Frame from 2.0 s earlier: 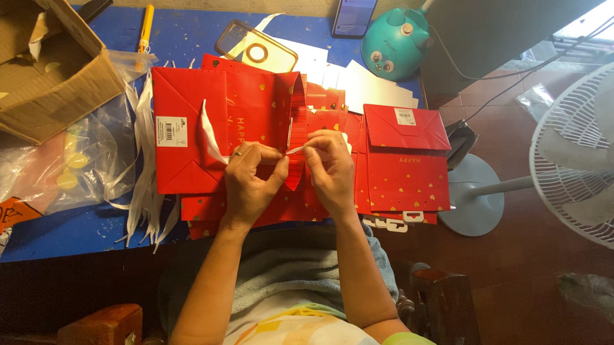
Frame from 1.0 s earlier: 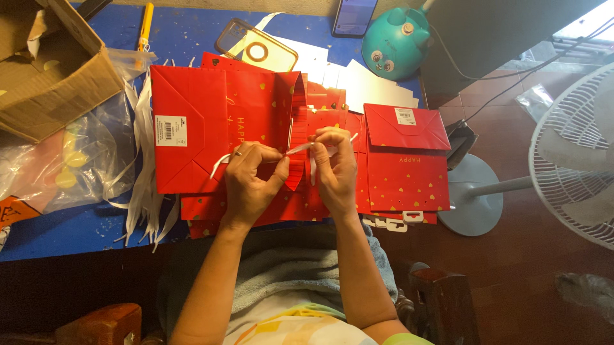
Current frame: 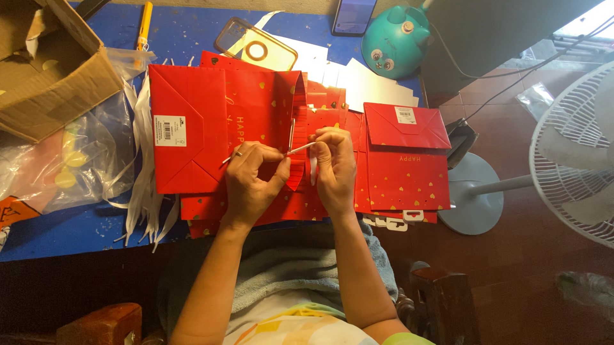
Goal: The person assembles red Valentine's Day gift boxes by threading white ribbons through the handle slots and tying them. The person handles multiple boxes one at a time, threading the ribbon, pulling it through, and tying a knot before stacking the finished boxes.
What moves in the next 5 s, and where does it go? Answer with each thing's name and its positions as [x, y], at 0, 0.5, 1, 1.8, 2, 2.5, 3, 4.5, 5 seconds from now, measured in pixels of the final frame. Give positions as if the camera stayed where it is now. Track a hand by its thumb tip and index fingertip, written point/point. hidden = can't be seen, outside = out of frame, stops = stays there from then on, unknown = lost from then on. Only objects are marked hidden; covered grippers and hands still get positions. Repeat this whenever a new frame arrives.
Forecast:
white ribbon: [309, 146] [312, 163] [307, 144] [315, 161] [319, 161] [316, 155] stops
left hand: [286, 158]/[279, 160] [289, 157]/[281, 161] [282, 154]/[275, 160] [300, 165]/[283, 148] [278, 160]/[281, 147] [286, 166]/[282, 152] [285, 158]/[281, 156] [279, 164]/[289, 152] [288, 157]/[284, 150]
right hand: [317, 141]/[317, 140] [293, 157]/[293, 151] [314, 144]/[315, 143] [301, 153]/[306, 150] [307, 151]/[309, 149] [322, 146]/[323, 144] [322, 144]/[322, 143] [324, 146]/[325, 145] [326, 145]/[327, 145]

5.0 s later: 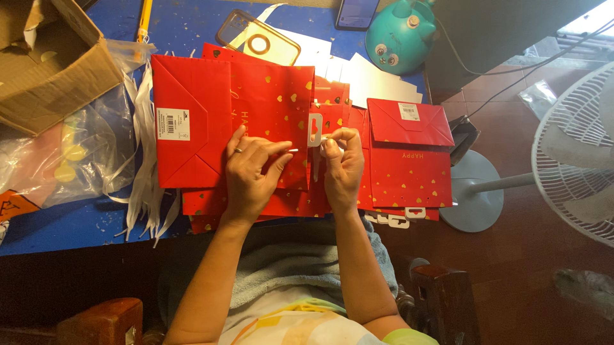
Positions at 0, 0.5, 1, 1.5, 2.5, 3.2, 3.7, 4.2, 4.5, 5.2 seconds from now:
red gift bag with gold hearts: [233, 125] [238, 124] [241, 124] [241, 121] [244, 114] [244, 114] [251, 123] stops
white ribbon: [319, 150] [326, 141] [330, 138] [339, 134] [141, 131] hidden hidden hidden hidden hidden
left hand: [291, 153]/[287, 146] [300, 151]/[298, 147] [303, 137]/[300, 135] [303, 132]/[302, 128] [77, 75]/[115, 77] [226, 110]/[186, 71] [260, 143]/[209, 109] [257, 147]/[237, 121] [257, 148]/[237, 123] [256, 150]/[233, 119]
right hand: [329, 141]/[330, 142] [333, 137]/[335, 137] [337, 133]/[337, 133] [350, 127]/[350, 126] [237, 190]/[211, 164] [260, 150]/[247, 136] [264, 125]/[255, 113] [264, 126]/[255, 117] [262, 126]/[255, 118] [252, 126]/[259, 121]

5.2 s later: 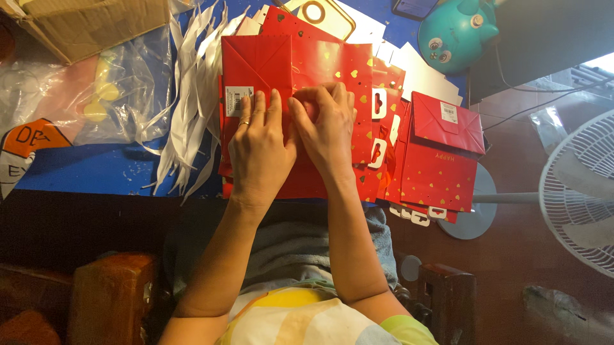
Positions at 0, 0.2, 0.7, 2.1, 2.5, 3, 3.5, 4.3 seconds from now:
red gift bag with gold hearts: [296, 101] [295, 102] [295, 101] [297, 106] [297, 106] [297, 106] [297, 106] [286, 90]
left hand: [288, 128]/[273, 92] [285, 131]/[272, 90] [289, 131]/[274, 97] [242, 228]/[237, 232] [253, 223]/[250, 224] [254, 223]/[255, 219] [331, 175]/[331, 158] [300, 133]/[311, 118]
right hand: [291, 102]/[298, 99] [290, 104]/[297, 101] [291, 105]/[298, 104] [306, 220]/[276, 214] [298, 220]/[270, 206] [299, 224]/[272, 215] [350, 219]/[327, 211] [350, 155]/[345, 145]

